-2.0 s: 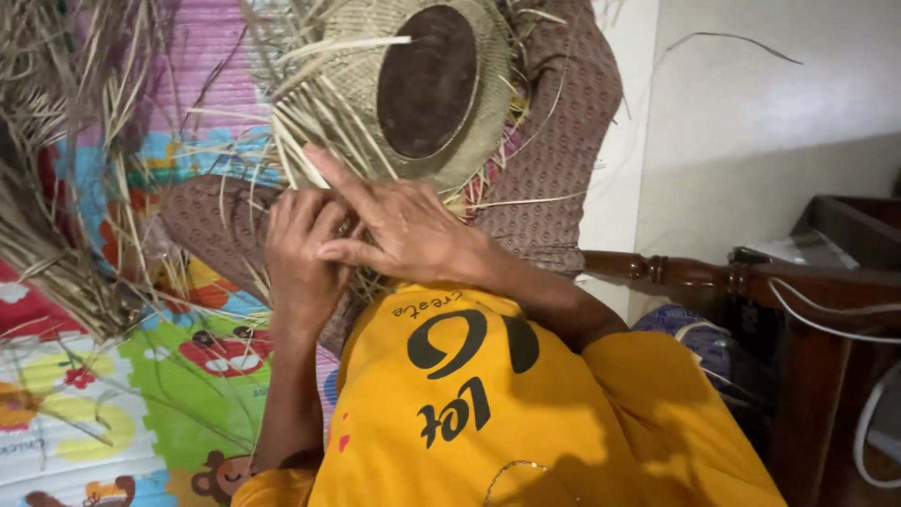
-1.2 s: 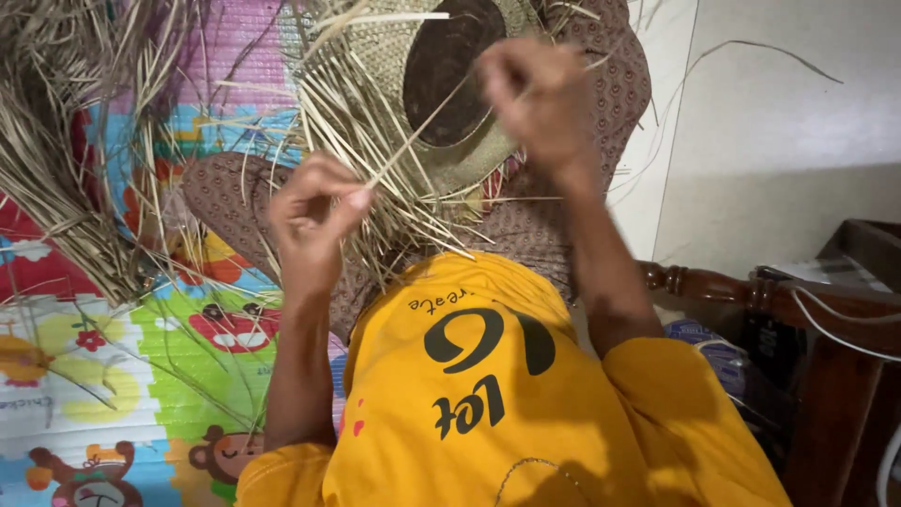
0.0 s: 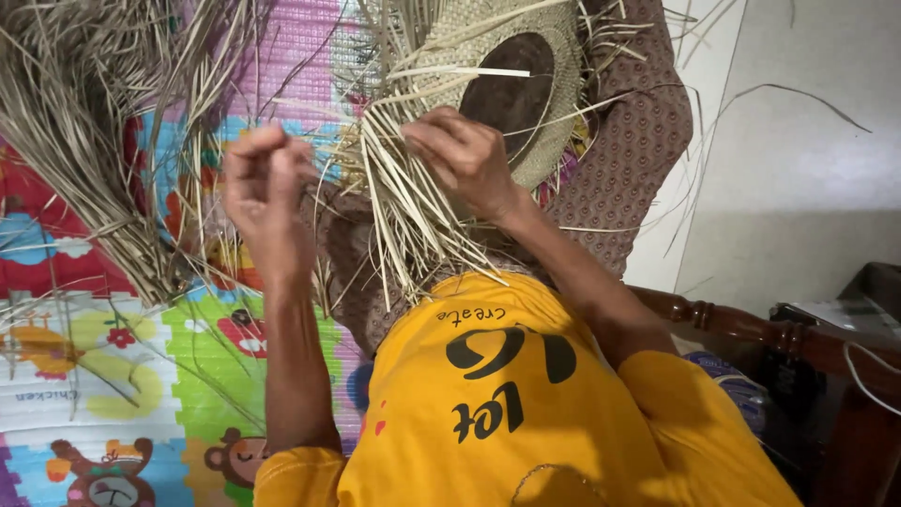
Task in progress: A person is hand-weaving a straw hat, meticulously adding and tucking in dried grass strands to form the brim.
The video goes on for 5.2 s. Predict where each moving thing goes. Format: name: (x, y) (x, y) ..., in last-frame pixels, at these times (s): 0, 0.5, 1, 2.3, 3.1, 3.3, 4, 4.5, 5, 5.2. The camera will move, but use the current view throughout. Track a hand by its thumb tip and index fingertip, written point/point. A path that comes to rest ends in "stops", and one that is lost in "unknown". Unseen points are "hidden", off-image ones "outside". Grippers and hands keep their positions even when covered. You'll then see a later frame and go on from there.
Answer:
left hand: (293, 148)/(287, 129) (363, 115)/(370, 84) (363, 112)/(355, 111) (365, 115)/(362, 105) (361, 111)/(357, 115) (359, 111)/(354, 116) (363, 113)/(359, 117) (368, 115)/(366, 116) (369, 120)/(361, 116) (368, 123)/(364, 115)
right hand: (415, 138)/(408, 129) (415, 120)/(416, 113) (405, 105)/(406, 96) (397, 106)/(396, 99) (535, 25)/(541, 22) (494, 57)/(493, 56) (403, 150)/(394, 140) (404, 107)/(390, 99) (378, 110)/(371, 104) (377, 106)/(366, 79)

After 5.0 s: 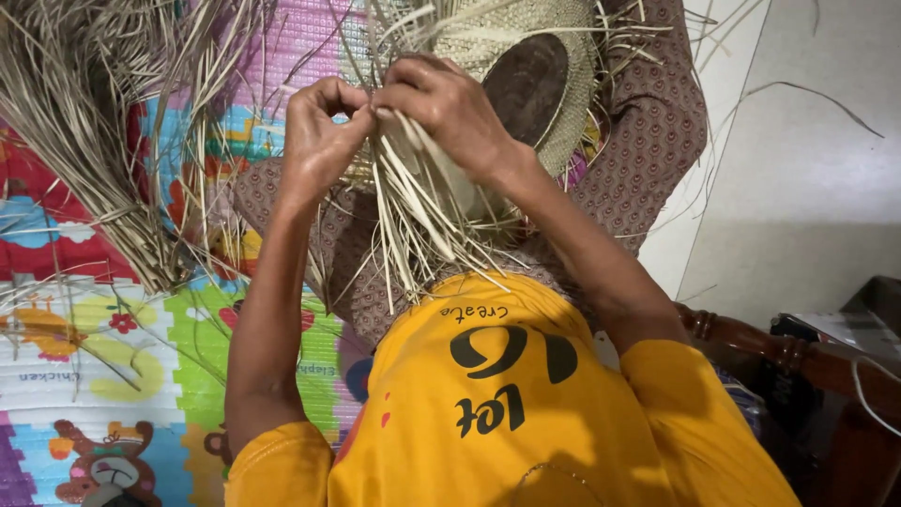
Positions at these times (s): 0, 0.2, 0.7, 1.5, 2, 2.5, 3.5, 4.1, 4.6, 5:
left hand: (376, 115)/(368, 111) (375, 118)/(371, 110) (377, 112)/(371, 111) (374, 112)/(376, 102) (386, 110)/(381, 107) (382, 104)/(377, 104) (388, 100)/(386, 101) (387, 94)/(383, 101) (388, 84)/(374, 110) (383, 85)/(377, 104)
right hand: (386, 106)/(379, 100) (385, 101)/(375, 73) (395, 111)/(390, 115) (393, 112)/(393, 109) (402, 105)/(393, 101) (391, 80)/(383, 78) (402, 112)/(389, 105) (422, 74)/(432, 55) (391, 150)/(418, 134) (414, 169)/(421, 156)

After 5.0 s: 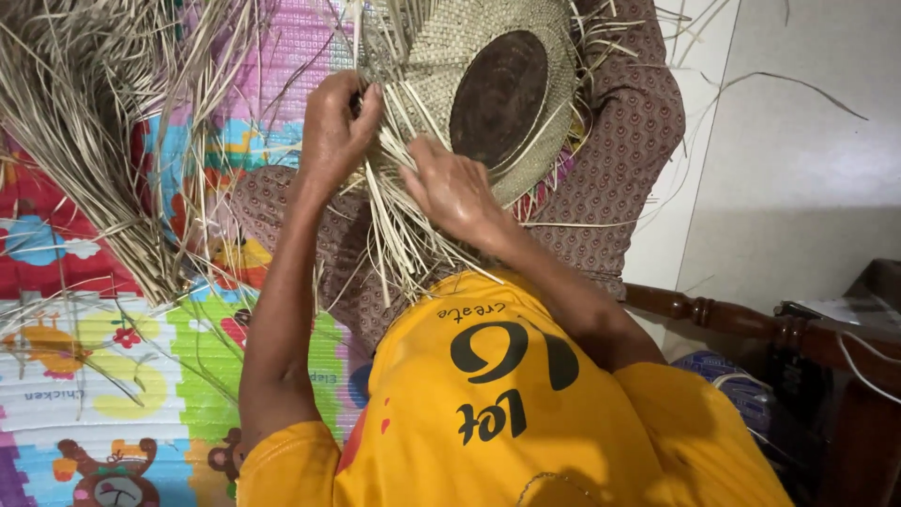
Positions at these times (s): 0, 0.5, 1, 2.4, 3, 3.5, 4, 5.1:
woven straw hat on a wooden form: (467, 104) (474, 121) (472, 125) (478, 115) (471, 113) stops
left hand: (374, 88)/(370, 107) (374, 86)/(370, 108) (369, 88)/(370, 107) (401, 87)/(380, 110) (400, 81)/(375, 88) (402, 100)/(381, 91) (388, 114)/(387, 88) (343, 125)/(352, 115)
right hand: (408, 169)/(414, 156) (457, 208)/(453, 213) (506, 218)/(505, 227) (102, 309)/(117, 294) (201, 350)/(182, 357) (387, 172)/(381, 164) (528, 87)/(553, 60) (541, 82)/(559, 60)

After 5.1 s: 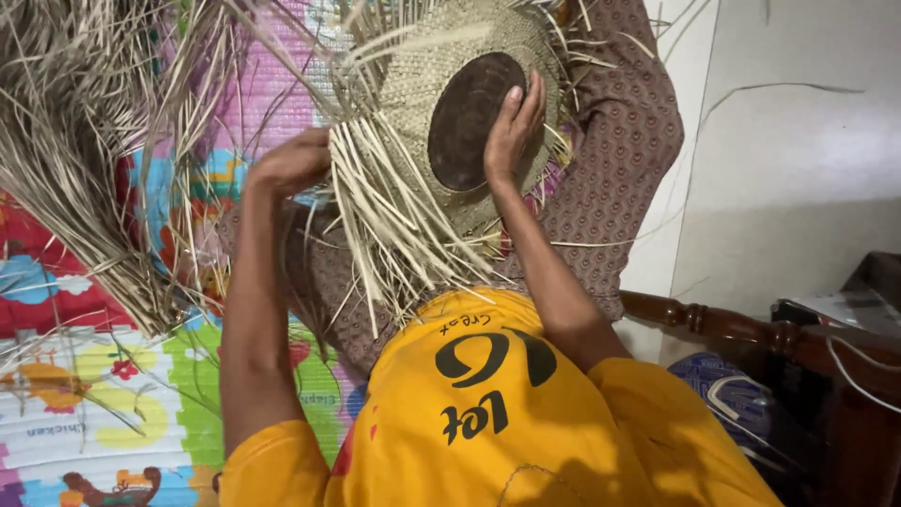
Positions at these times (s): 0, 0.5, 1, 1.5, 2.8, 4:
woven straw hat on a wooden form: (450, 124) (453, 115) (462, 116) (457, 113) (477, 117) (464, 128)
left hand: (329, 145)/(338, 135) (358, 147)/(366, 102) (345, 164)/(348, 147) (365, 138)/(357, 107) (293, 177)/(299, 135) (390, 162)/(372, 151)
right hand: (516, 92)/(533, 70) (510, 87)/(533, 63) (507, 83)/(533, 45) (511, 75)/(532, 47) (525, 88)/(547, 63) (414, 176)/(409, 160)

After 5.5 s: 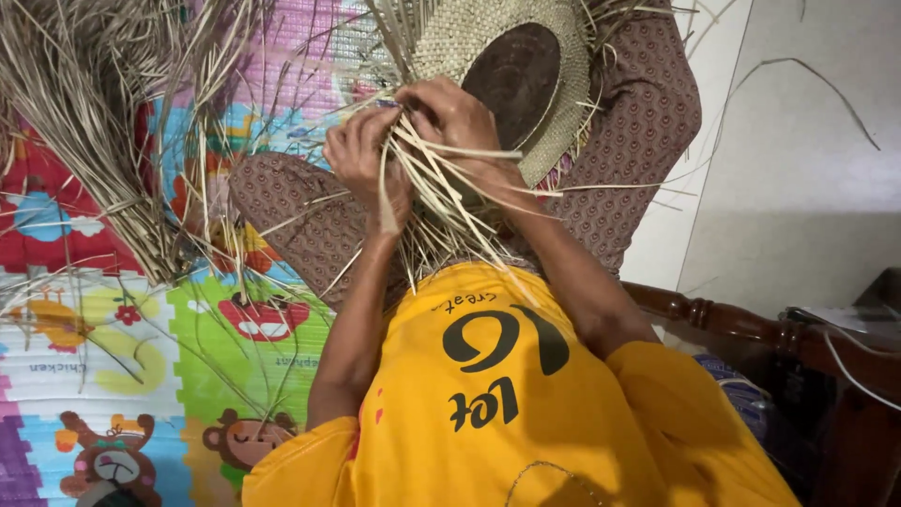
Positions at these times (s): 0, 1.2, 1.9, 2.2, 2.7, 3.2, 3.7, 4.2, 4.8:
left hand: (415, 122)/(398, 110) (379, 136)/(375, 133) (368, 125)/(364, 128) (367, 128)/(358, 128) (367, 125)/(371, 124) (365, 117)/(363, 97) (363, 118)/(347, 97) (365, 120)/(356, 108) (370, 123)/(345, 100)
right hand: (419, 112)/(406, 99) (342, 212)/(315, 173) (349, 224)/(316, 186) (392, 119)/(383, 114) (391, 102)/(395, 100) (385, 97)/(386, 95) (407, 151)/(409, 150) (372, 115)/(368, 104) (364, 110)/(363, 98)

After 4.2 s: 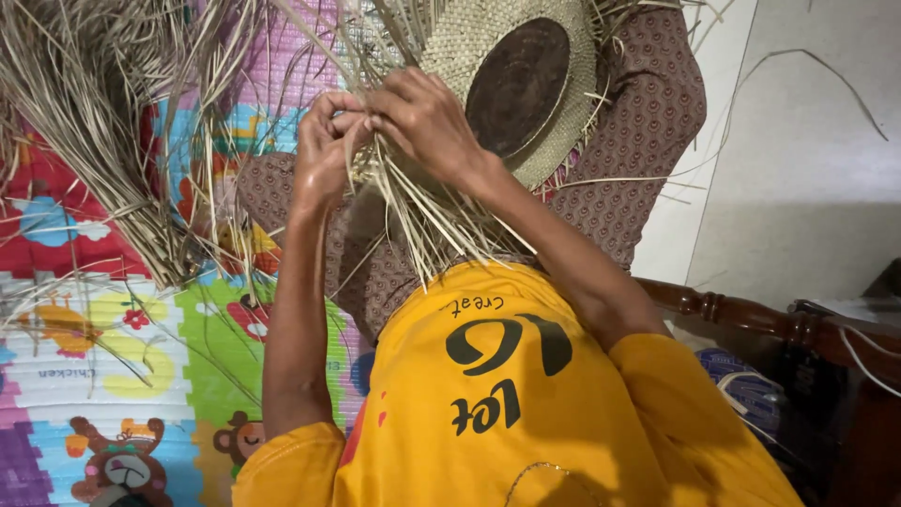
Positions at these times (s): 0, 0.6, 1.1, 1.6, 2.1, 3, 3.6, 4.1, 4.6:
left hand: (372, 120)/(364, 108) (377, 123)/(352, 100) (380, 119)/(356, 89) (383, 117)/(372, 111) (381, 117)/(371, 106) (382, 111)/(372, 104) (378, 115)/(374, 109) stops
right hand: (379, 114)/(375, 103) (371, 109)/(370, 98) (396, 128)/(388, 130) (378, 103)/(381, 95) (390, 108)/(388, 118) (383, 95)/(378, 92) (388, 117)/(393, 118) (414, 114)/(404, 105) (389, 100)/(387, 101)

